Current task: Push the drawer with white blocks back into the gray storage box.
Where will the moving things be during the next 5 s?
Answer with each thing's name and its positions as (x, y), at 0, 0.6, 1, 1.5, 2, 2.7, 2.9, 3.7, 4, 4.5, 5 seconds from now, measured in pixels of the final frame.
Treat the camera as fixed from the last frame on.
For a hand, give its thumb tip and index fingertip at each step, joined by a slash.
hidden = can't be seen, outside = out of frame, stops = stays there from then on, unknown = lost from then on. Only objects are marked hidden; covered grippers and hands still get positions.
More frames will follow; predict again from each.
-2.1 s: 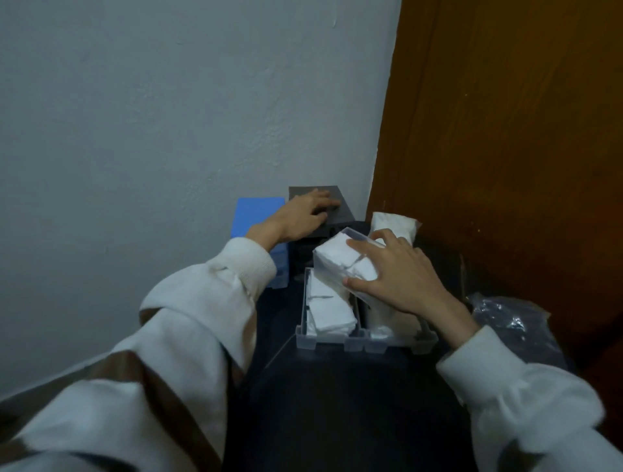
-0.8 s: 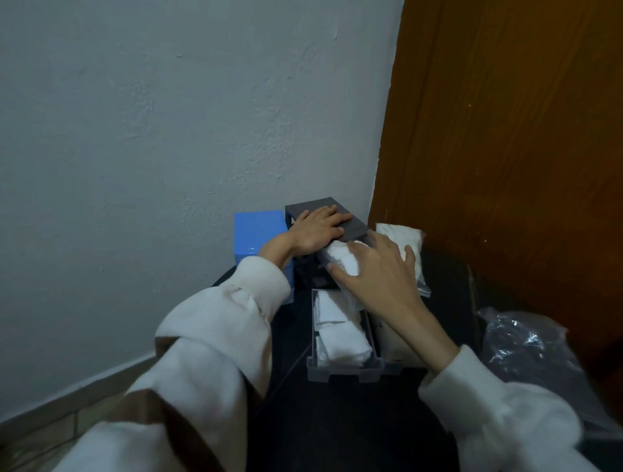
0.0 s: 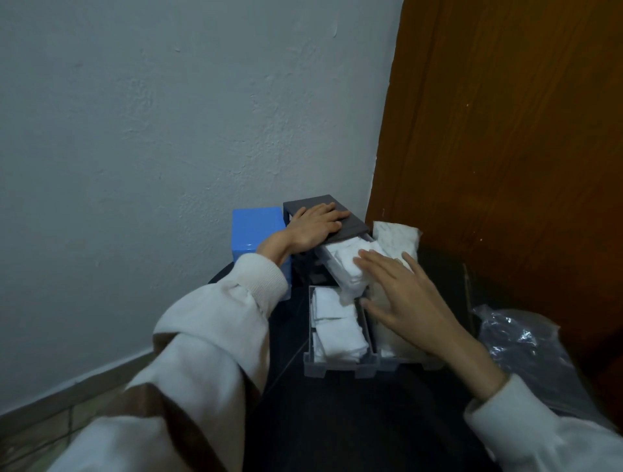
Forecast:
clear drawer with white blocks: (356, 262) (341, 253) (334, 248) (335, 249) (349, 257) stops
clear drawer with white blocks: (399, 340) (399, 340) (399, 340) (399, 340) (399, 340) (401, 319) (383, 297) (354, 288) (351, 286) (356, 283) (343, 274)
right hand: (355, 294)/(350, 249) (350, 260)/(333, 239) (342, 252)/(349, 242) (349, 251)/(346, 243) (366, 266)/(367, 254) (378, 324)/(395, 280) (367, 300)/(373, 258) (340, 291)/(337, 259) (335, 287)/(335, 255) (363, 305)/(349, 268) (345, 278)/(335, 256)

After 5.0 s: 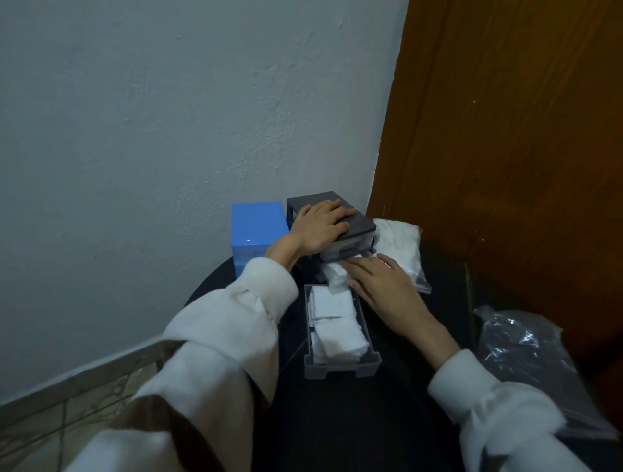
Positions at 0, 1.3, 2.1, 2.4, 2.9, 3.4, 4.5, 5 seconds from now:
gray storage box: (329, 235) (329, 238) (337, 252) stops
clear drawer with white blocks: (347, 272) (357, 294) stops
clear drawer with white blocks: (339, 330) (360, 319) (369, 328) (368, 331) (366, 331) (364, 330) (364, 334) (360, 323)
left hand: (346, 220)/(352, 206) (345, 220)/(352, 206) (353, 234)/(362, 218) stops
right hand: (346, 276)/(336, 254) (347, 317)/(360, 280) (354, 338)/(356, 293) (351, 337)/(353, 293) (350, 337)/(352, 293) (346, 327)/(348, 291) (361, 364)/(353, 312) (358, 335)/(342, 296)

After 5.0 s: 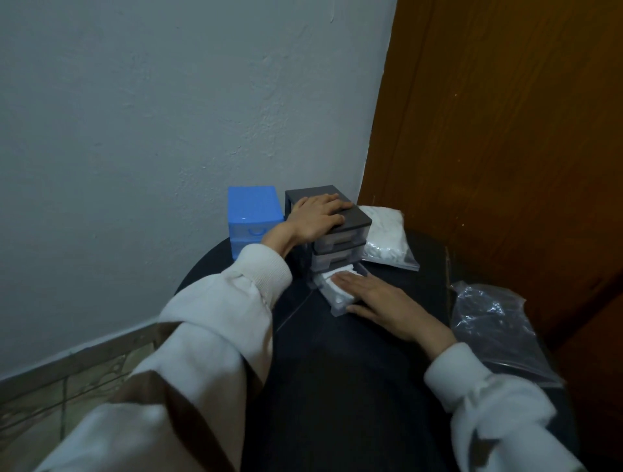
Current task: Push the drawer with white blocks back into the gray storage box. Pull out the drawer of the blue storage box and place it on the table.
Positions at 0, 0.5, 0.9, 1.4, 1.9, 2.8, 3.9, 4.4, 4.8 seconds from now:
gray storage box: (327, 234) (326, 234) (328, 235) (328, 233) (329, 230) (323, 217) (321, 223) stops
clear drawer with white blocks: (344, 287) (337, 282) (333, 280) (328, 277) (329, 269) stops
blue storage box: (255, 225) (255, 225) (255, 225) (255, 225) (255, 225) (255, 225) (271, 273) (276, 275) (273, 269)
empty clear drawer with blue handle: (251, 231) (251, 231) (251, 231) (251, 231) (251, 231) (251, 231) (251, 231) (298, 277) (297, 291)
left hand: (341, 214)/(350, 200) (341, 215)/(349, 201) (342, 214)/(351, 201) (342, 215)/(351, 201) (349, 217)/(346, 202) (319, 221)/(329, 207) (288, 264)/(287, 250) (289, 266)/(298, 247) (289, 260)/(289, 243)
right hand: (343, 305)/(330, 271) (337, 291)/(327, 264) (336, 287)/(333, 282) (337, 279)/(341, 275) (357, 246)/(369, 216) (336, 245)/(346, 200) (288, 286)/(311, 246) (323, 272)/(324, 273) (314, 262)/(314, 251)

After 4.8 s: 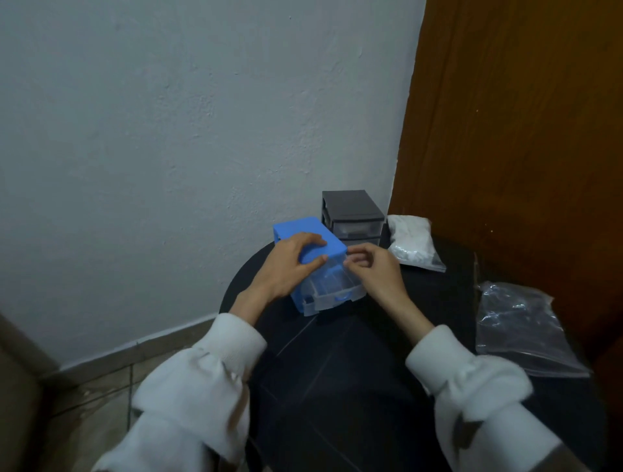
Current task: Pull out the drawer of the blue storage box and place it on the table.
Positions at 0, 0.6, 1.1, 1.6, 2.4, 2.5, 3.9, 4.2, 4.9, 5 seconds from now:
blue storage box: (311, 263) (304, 260) (303, 258) (303, 258) (298, 256) (297, 257) (297, 255) (296, 250) (302, 243) (302, 241)
empty clear drawer with blue handle: (331, 283) (402, 298) (419, 300) stops
empty clear drawer with blue handle: (326, 300) (326, 300) (326, 300) (315, 306) (365, 309) (367, 309) (380, 309) (380, 309) (380, 309) (361, 311)
empty clear drawer with blue handle: (321, 281) (321, 281) (321, 281) (321, 281) (321, 281) (321, 281) (304, 291) (307, 302) (317, 319) (323, 323)
left hand: (325, 255)/(324, 242) (317, 250)/(321, 242) (317, 252)/(320, 242) (317, 251)/(319, 242) (309, 248)/(311, 241) (307, 248)/(310, 241) (306, 248)/(312, 240) (305, 244)/(308, 237) (307, 238)/(314, 221) (320, 264)/(326, 246)
right hand: (345, 258)/(345, 248) (423, 286)/(420, 278) (357, 283)/(359, 265) (341, 300)/(341, 299) (385, 297)/(383, 287) (387, 297)/(385, 285) (322, 274)/(326, 269) (332, 296)/(329, 293) (340, 297)/(340, 291) (357, 290)/(358, 280)

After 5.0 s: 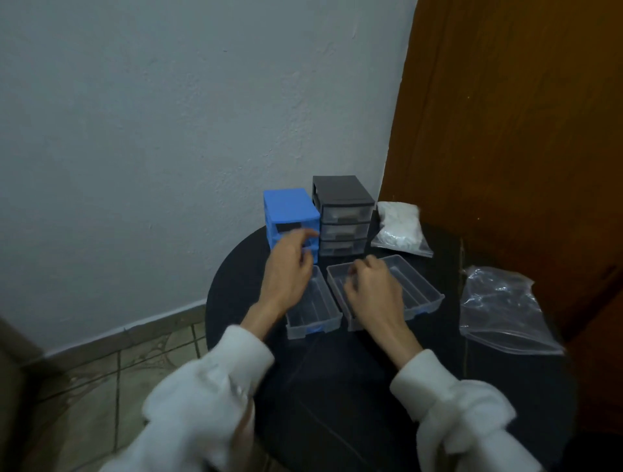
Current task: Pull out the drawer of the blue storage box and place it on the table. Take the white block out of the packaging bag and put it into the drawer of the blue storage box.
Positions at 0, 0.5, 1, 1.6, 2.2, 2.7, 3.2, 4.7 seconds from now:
empty clear drawer with blue handle: (409, 285) (389, 285) (366, 288) stops
empty clear drawer with blue handle: (350, 293) (336, 292) (331, 295) (356, 278) stops
empty clear drawer with blue handle: (312, 306) (287, 298) (269, 294) stops
empty clear zip bag: (504, 309) (504, 309) (504, 309) (498, 313) (522, 291) (513, 233) (542, 209) (457, 261)
left hand: (310, 248)/(316, 230) (326, 295)/(314, 265) (340, 278)/(339, 257) (518, 270)/(524, 263) (502, 249)/(513, 231) (453, 186)/(466, 191) (464, 198)/(469, 210) (416, 239)/(417, 228)
right hand: (347, 274)/(348, 263) (356, 287)/(356, 259) (380, 269)/(377, 255) (506, 330)/(530, 307) (547, 297)/(577, 280) (587, 214)/(564, 224) outside/(607, 213) (465, 281)/(473, 270)

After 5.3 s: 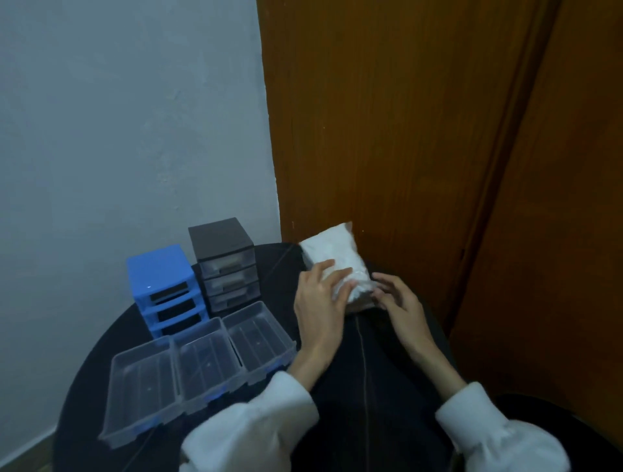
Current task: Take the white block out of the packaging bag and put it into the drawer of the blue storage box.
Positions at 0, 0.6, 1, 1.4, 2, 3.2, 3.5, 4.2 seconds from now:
zip bag of white blocks: (339, 265) (356, 305) (355, 303) (354, 304) (354, 305) (350, 303) stops
left hand: (352, 281)/(348, 266) (377, 326)/(361, 298) (379, 338)/(374, 334) (376, 331)/(373, 324) (379, 337)/(376, 328) (375, 332)/(375, 338) (371, 334)/(370, 332) (352, 316)/(353, 324)
right hand: (372, 289)/(369, 272) (392, 329)/(393, 323) (390, 328)/(389, 331) (381, 331)/(381, 327) (386, 330)/(389, 335) (377, 336)/(374, 342) (380, 338)/(372, 345) (390, 337)/(391, 360)

